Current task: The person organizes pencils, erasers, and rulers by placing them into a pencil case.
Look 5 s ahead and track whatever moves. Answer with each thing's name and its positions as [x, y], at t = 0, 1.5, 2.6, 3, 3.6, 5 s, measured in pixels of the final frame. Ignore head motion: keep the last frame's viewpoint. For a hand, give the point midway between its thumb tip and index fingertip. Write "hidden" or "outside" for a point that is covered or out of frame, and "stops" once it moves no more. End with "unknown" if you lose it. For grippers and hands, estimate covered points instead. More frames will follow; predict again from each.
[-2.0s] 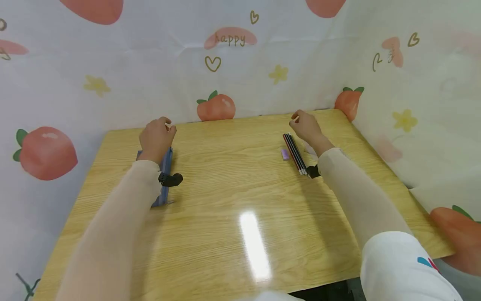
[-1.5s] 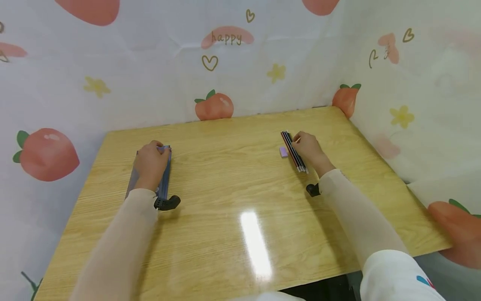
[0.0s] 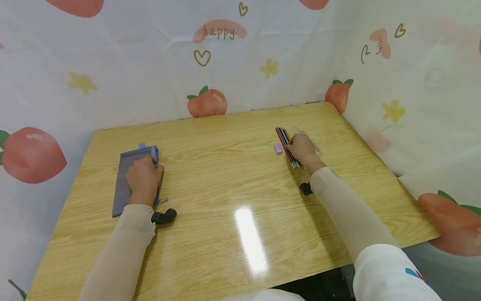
blue mesh pencil case: [135, 181] [147, 177] [168, 174] [179, 174] [189, 174] [202, 173]
dark striped pencil: [288, 146] [288, 146] [284, 141] [273, 147] [259, 154] [238, 159]
left hand: [151, 166] [160, 160] [171, 156] [178, 155] [187, 153] [201, 152]
right hand: [287, 147] [287, 147] [281, 140] [269, 143] [257, 150] [235, 157]

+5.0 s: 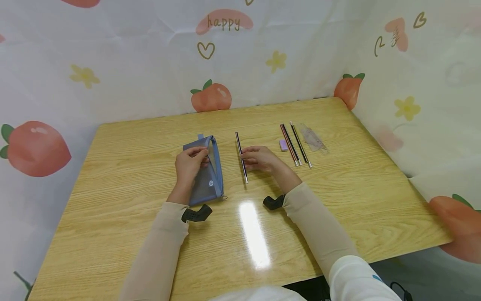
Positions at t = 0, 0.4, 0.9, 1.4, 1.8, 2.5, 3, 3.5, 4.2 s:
blue mesh pencil case: [204, 171] [208, 171] [212, 170] [216, 169] stops
dark striped pencil: [242, 157] [237, 160] [235, 163] [233, 163] [234, 164] [231, 164] hidden hidden hidden
left hand: [204, 149] [208, 149] [213, 148] [217, 148] stops
right hand: [239, 155] [235, 157] [232, 159] [230, 161] [229, 161] [228, 162] [230, 159] [257, 142] [293, 140]

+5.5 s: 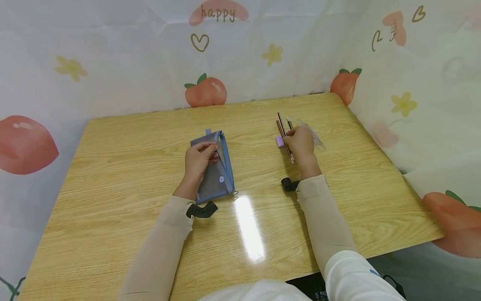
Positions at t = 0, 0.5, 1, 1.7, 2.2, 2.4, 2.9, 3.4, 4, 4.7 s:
blue pencil: [285, 135] [273, 135] [259, 140] [240, 149] [234, 154] [233, 156] [232, 162] [228, 162] [225, 159] hidden
right hand: [283, 136] [272, 134] [257, 139] [238, 149] [232, 154] [231, 156] [228, 160] [225, 159] [223, 160] [221, 162]

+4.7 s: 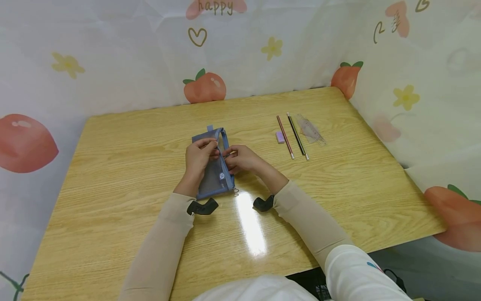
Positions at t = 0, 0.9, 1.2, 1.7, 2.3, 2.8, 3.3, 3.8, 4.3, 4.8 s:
red pencil: [285, 137] [285, 137] [285, 137] [285, 137] [287, 138] [287, 137] [283, 137] [278, 141] [268, 146] [254, 155]
right hand: [221, 159] [283, 119] [287, 127] [285, 132] [284, 130] [284, 132] [278, 130] [273, 133] [263, 138] [249, 147]

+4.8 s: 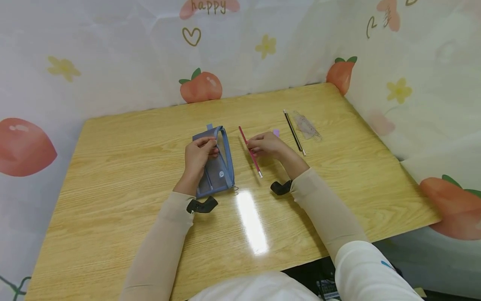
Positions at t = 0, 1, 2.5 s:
red pencil: [250, 152] [235, 156] [228, 153]
right hand: [245, 145] [230, 151] [224, 150]

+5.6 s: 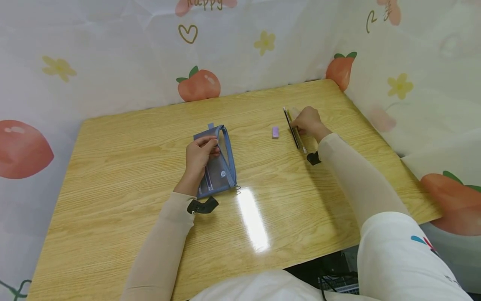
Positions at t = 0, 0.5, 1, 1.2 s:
yellow pencil: [296, 130] [291, 134] [279, 139] [274, 139]
right hand: [292, 125] [288, 125] [276, 130] [270, 128]

